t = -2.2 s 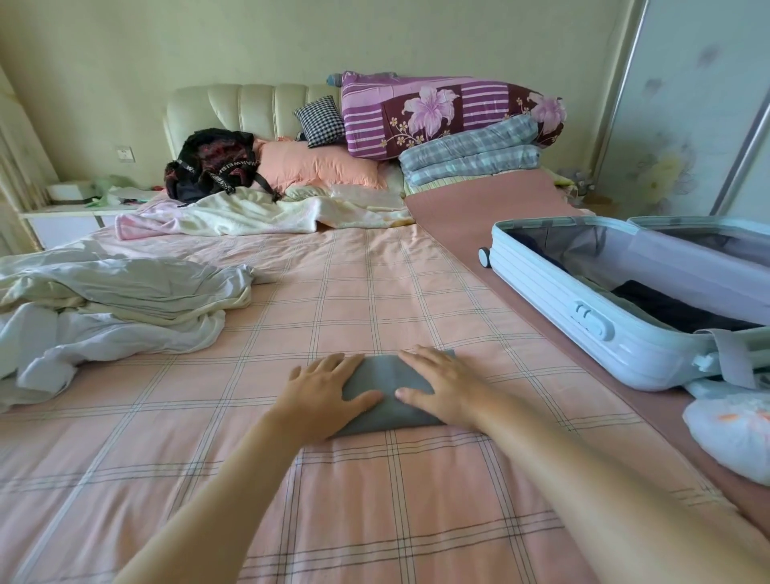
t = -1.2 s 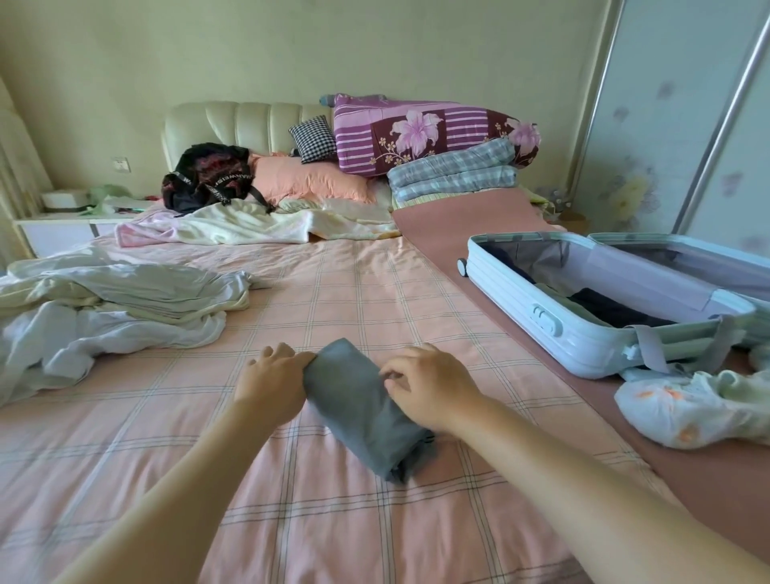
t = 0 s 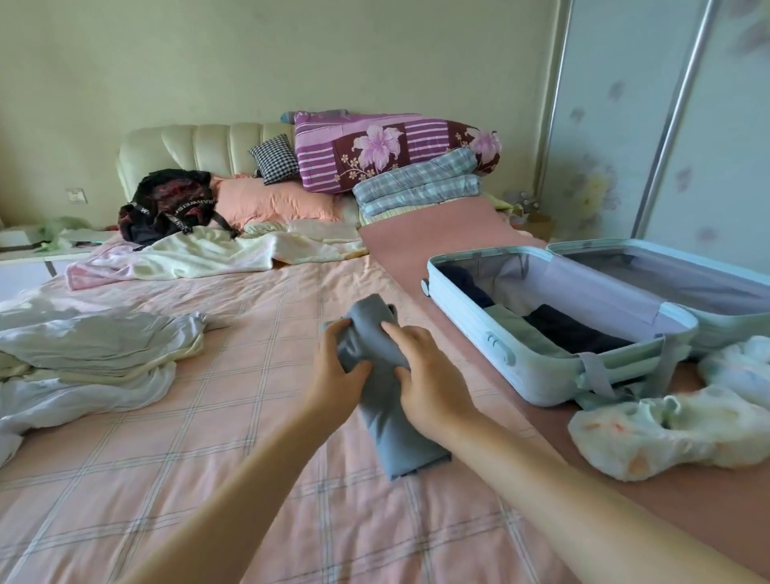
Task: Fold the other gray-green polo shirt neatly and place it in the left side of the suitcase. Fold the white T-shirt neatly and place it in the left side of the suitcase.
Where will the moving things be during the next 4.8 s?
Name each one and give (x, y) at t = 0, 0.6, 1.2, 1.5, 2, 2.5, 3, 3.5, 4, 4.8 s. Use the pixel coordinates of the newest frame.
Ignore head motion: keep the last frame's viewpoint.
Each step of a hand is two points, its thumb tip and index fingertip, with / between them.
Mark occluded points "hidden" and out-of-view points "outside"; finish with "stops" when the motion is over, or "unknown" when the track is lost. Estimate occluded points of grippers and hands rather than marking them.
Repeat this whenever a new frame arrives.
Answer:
gray-green polo shirt: (387, 385) (534, 278) (503, 299) (500, 295) (498, 293) (494, 290) (496, 296) (504, 297) (496, 286) (496, 286)
left hand: (364, 365)/(356, 324) (485, 270)/(485, 259) (489, 293)/(476, 281) (487, 294)/(473, 283) (486, 296)/(473, 282) (485, 297)/(472, 281) (479, 287)/(464, 273) (496, 290)/(485, 274) (492, 280)/(488, 266) (122, 349)/(121, 335)
right hand: (400, 371)/(384, 323) (538, 253)/(522, 231) (508, 287)/(504, 278) (510, 284)/(504, 275) (484, 298)/(487, 280) (494, 286)/(490, 269) (486, 291)/(489, 279) (509, 309)/(517, 290) (499, 289)/(498, 280) (157, 350)/(155, 344)

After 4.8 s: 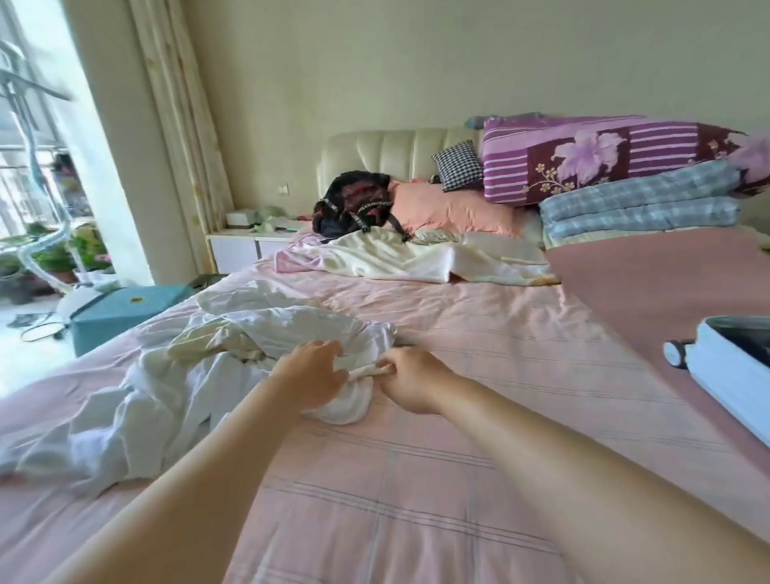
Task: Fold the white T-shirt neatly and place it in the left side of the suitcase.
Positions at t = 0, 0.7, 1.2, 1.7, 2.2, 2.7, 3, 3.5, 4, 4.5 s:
white T-shirt: (331, 337) (297, 335) (370, 389) (460, 521) (448, 524) outside outside outside outside (469, 583)
left hand: (346, 365)/(342, 346) (257, 342)/(258, 311) (350, 404)/(354, 335) (411, 547)/(436, 526) (424, 549)/(431, 485) outside (431, 553)/(453, 567) (483, 525)/(490, 491) (405, 500)/(386, 460) (378, 457)/(377, 452)
right hand: (380, 377)/(374, 366) (298, 340)/(301, 350) (434, 375)/(449, 389) (534, 571)/outside (483, 569)/(469, 546) outside (512, 529)/(506, 498) (714, 566)/(712, 540) (626, 550)/(647, 548) (514, 491)/(515, 497)

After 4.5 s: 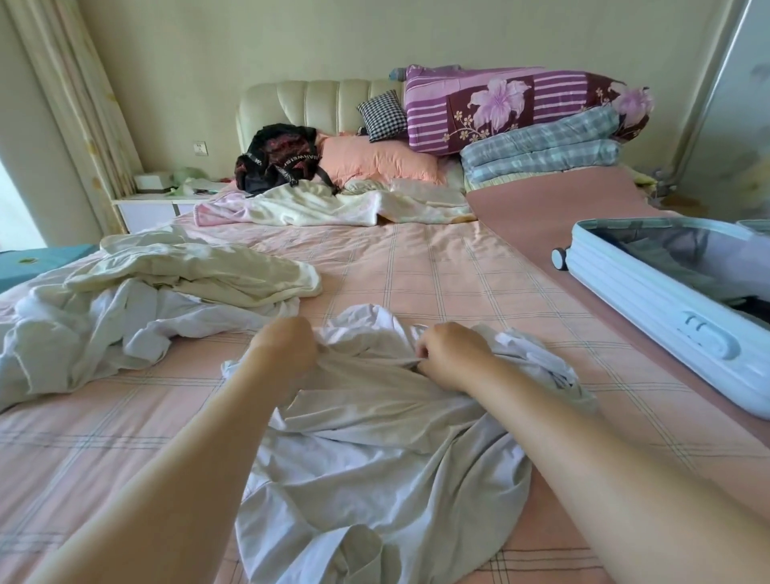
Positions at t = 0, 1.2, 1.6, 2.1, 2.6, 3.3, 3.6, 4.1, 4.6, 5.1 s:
white T-shirt: (385, 434) (394, 429) (396, 425) (374, 418) (355, 384) (390, 424) (390, 434) (349, 442) (373, 413) (393, 365)
left hand: (300, 348)/(300, 347) (368, 456)/(368, 455) (234, 503)/(255, 497) outside/(280, 521) (166, 345)/(194, 331) (239, 438)/(273, 385) (285, 451)/(279, 445) (227, 390)/(249, 370) (231, 438)/(296, 412) (269, 370)/(281, 375)
right hand: (420, 357)/(422, 362) (563, 468)/(574, 465) (417, 522)/(370, 483) (357, 521)/(316, 492) (404, 424)/(376, 397) (302, 426)/(302, 429) (280, 475)/(270, 480) (399, 456)/(357, 431) (442, 395)/(413, 403) (404, 402)/(405, 404)

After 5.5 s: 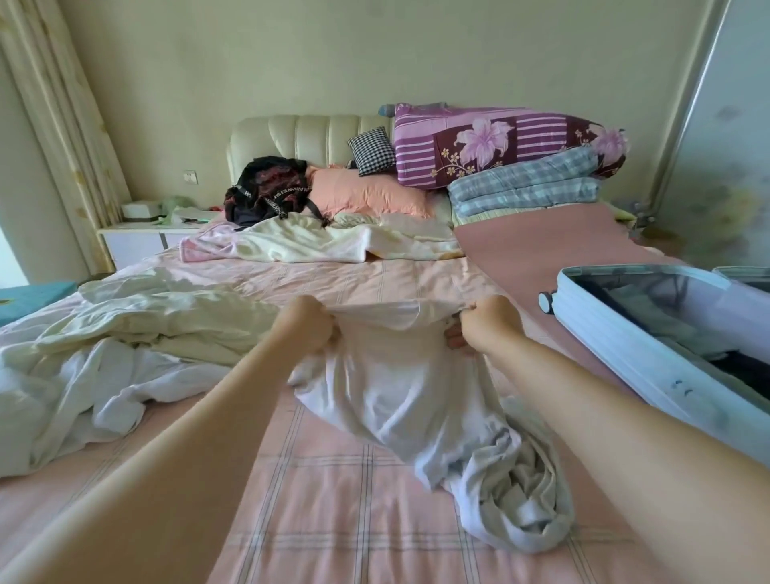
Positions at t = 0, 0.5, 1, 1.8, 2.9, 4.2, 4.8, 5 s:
white T-shirt: (427, 403) (431, 354) (430, 357) (434, 435) (458, 563) (441, 466) (467, 468) (465, 463)
left hand: (329, 322)/(326, 316) (377, 372)/(394, 375) (374, 384)/(376, 395) (379, 508)/(369, 512) (432, 458)/(464, 470) (346, 348)/(342, 341) (453, 374)/(473, 347) (464, 372)/(476, 363)
right hand: (468, 317)/(457, 324) (427, 403)/(428, 390) (483, 427)/(469, 420) (560, 541)/(509, 460) (510, 441)/(486, 437) (469, 424)/(477, 420) (541, 383)/(521, 373) (549, 396)/(539, 386)

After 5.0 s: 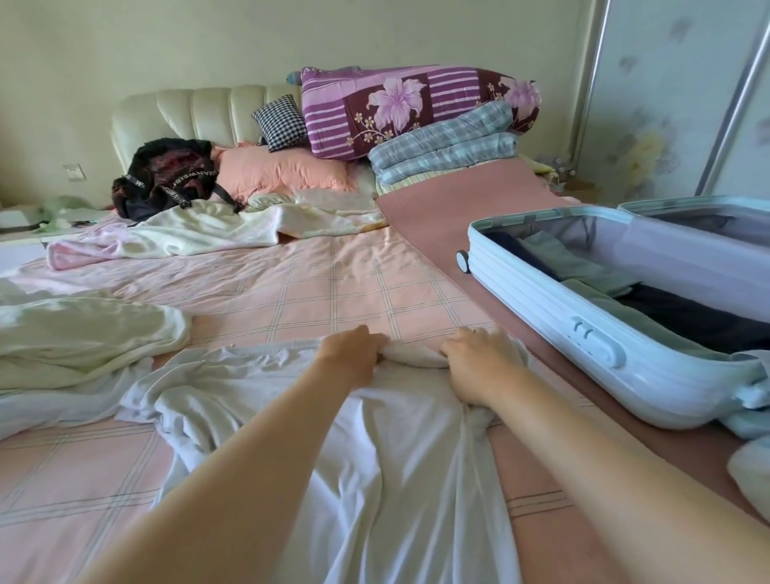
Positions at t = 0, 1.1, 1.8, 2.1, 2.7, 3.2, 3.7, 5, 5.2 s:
white T-shirt: (373, 452) (328, 439) (271, 444) (263, 450) (223, 576) outside outside outside (273, 550)
left hand: (368, 350)/(383, 337) (149, 396)/(157, 363) outside (86, 434)/(114, 408) outside outside outside (436, 440)/(452, 424) (465, 385)/(468, 369)
right hand: (456, 361)/(447, 352) (269, 371)/(247, 355) (226, 362)/(230, 315) (160, 412)/(173, 378) (163, 514)/(157, 493) outside outside (535, 431)/(520, 402) (520, 408)/(506, 378)

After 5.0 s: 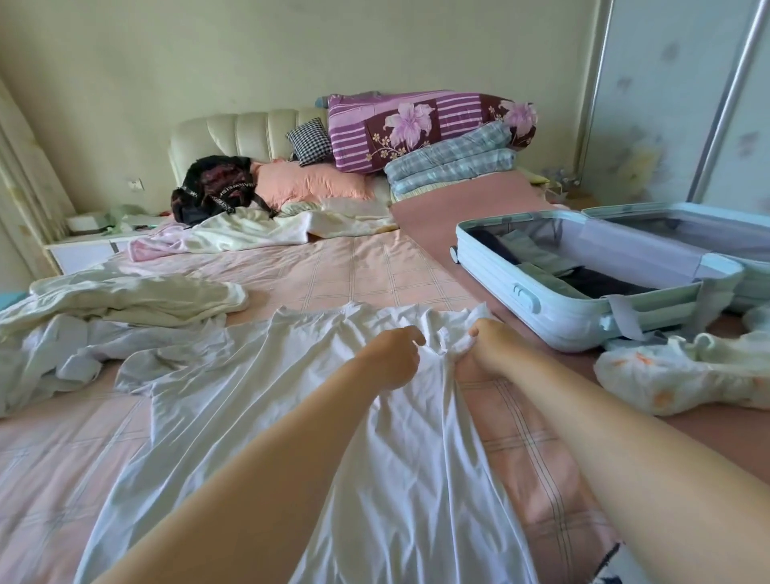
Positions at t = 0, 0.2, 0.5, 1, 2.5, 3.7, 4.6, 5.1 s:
white T-shirt: (319, 434) (313, 412) (315, 394) (314, 424) (301, 406) (325, 380) (312, 387) (306, 414)
left hand: (411, 345)/(423, 341) (435, 321)/(439, 315) (440, 333)/(436, 341) (281, 367)/(271, 352) (308, 350)/(305, 329) (252, 308)/(254, 303) (314, 343)/(327, 338) (318, 356)/(347, 354)
right hand: (477, 349)/(473, 336) (472, 339)/(468, 324) (457, 334)/(471, 318) (353, 360)/(352, 336) (355, 312)/(363, 307) (366, 295)/(377, 279) (342, 350)/(349, 333) (375, 358)/(369, 346)

